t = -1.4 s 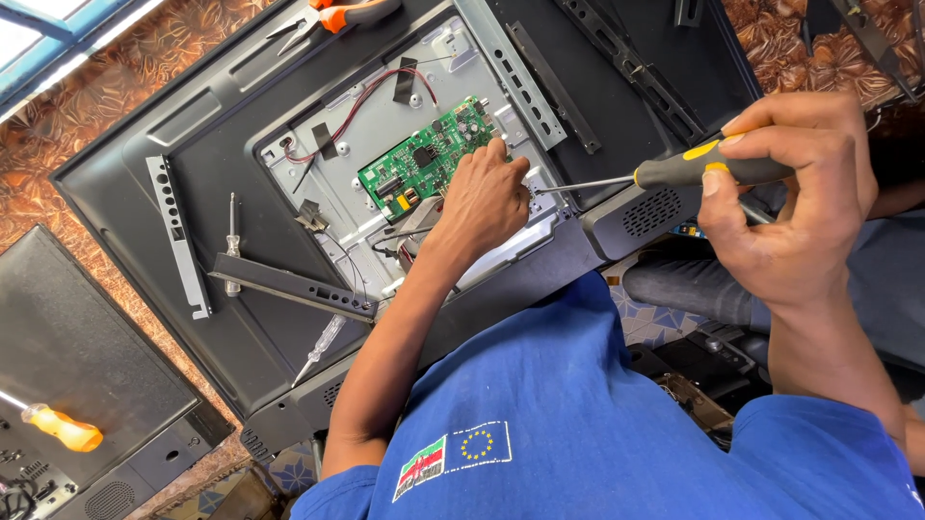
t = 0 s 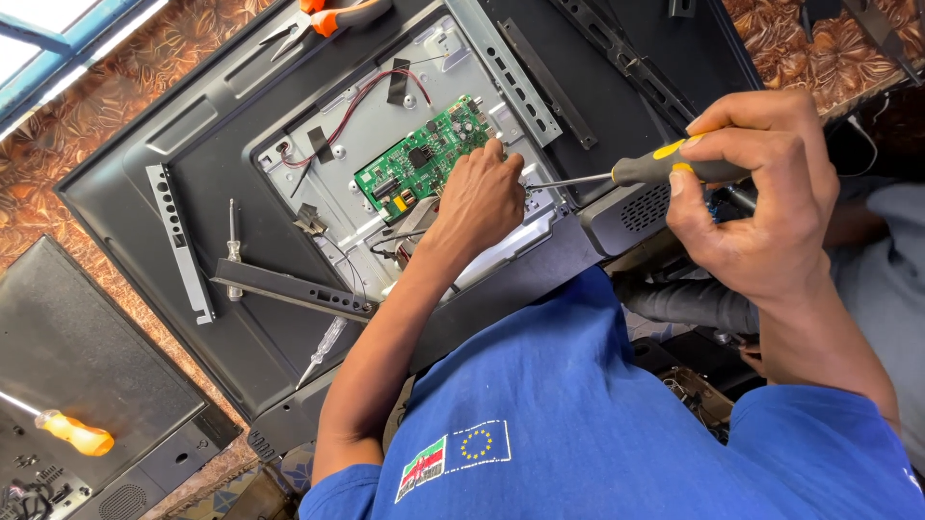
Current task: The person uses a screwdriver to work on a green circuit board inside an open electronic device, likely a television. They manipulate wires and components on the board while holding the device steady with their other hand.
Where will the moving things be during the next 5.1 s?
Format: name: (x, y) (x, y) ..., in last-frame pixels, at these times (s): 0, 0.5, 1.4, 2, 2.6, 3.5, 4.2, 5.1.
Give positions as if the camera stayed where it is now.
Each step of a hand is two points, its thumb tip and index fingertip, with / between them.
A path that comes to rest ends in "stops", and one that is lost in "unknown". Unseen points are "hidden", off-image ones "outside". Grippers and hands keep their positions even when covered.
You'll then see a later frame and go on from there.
gray and yellow screwdriver: (642, 170) (629, 174) (628, 174) (580, 207) (570, 195) (570, 182) (562, 184) (556, 189)
left hand: (515, 182)/(506, 185) (509, 183)/(501, 189) (517, 184)/(503, 191) (514, 181)/(501, 191) (565, 204)/(556, 197) (551, 192)/(538, 205) (520, 201)/(528, 208) (524, 202)/(525, 212)
right hand: (684, 160)/(700, 144) (665, 162)/(677, 149) (668, 166)/(679, 154) (604, 217)/(593, 207) (570, 220)/(558, 152) (587, 210)/(560, 136) (636, 194)/(552, 175) (558, 231)/(550, 151)

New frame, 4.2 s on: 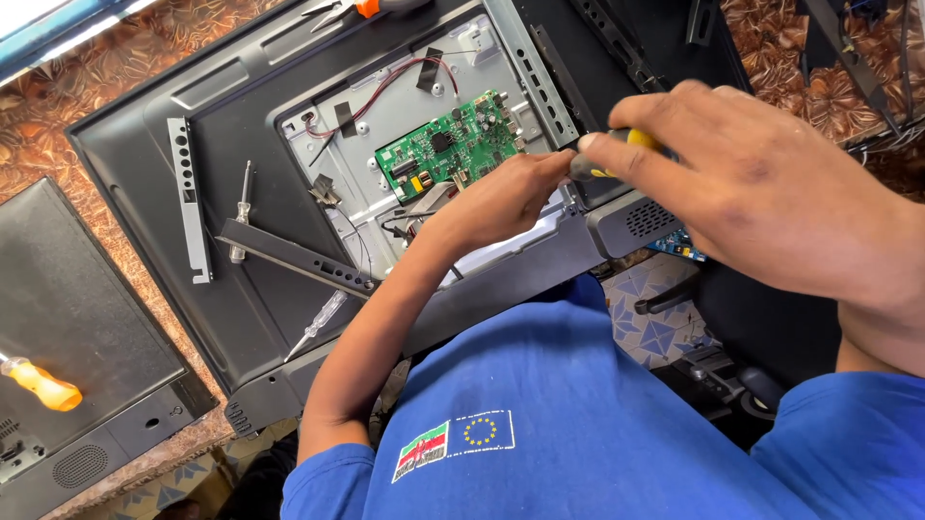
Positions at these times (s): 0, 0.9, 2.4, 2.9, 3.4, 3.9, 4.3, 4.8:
left hand: (542, 185)/(549, 192) (543, 189)/(544, 198) (528, 174)/(525, 178) (519, 168)/(533, 166) (512, 176)/(531, 167) (515, 172)/(529, 171) (520, 171)/(527, 173) (513, 175)/(526, 173)
right hand: (663, 169)/(592, 140) (587, 198)/(591, 119) (625, 163)/(600, 159) (607, 178)/(586, 163) (617, 176)/(604, 169) (593, 162)/(636, 134) (587, 169)/(618, 152) (580, 190)/(579, 133)

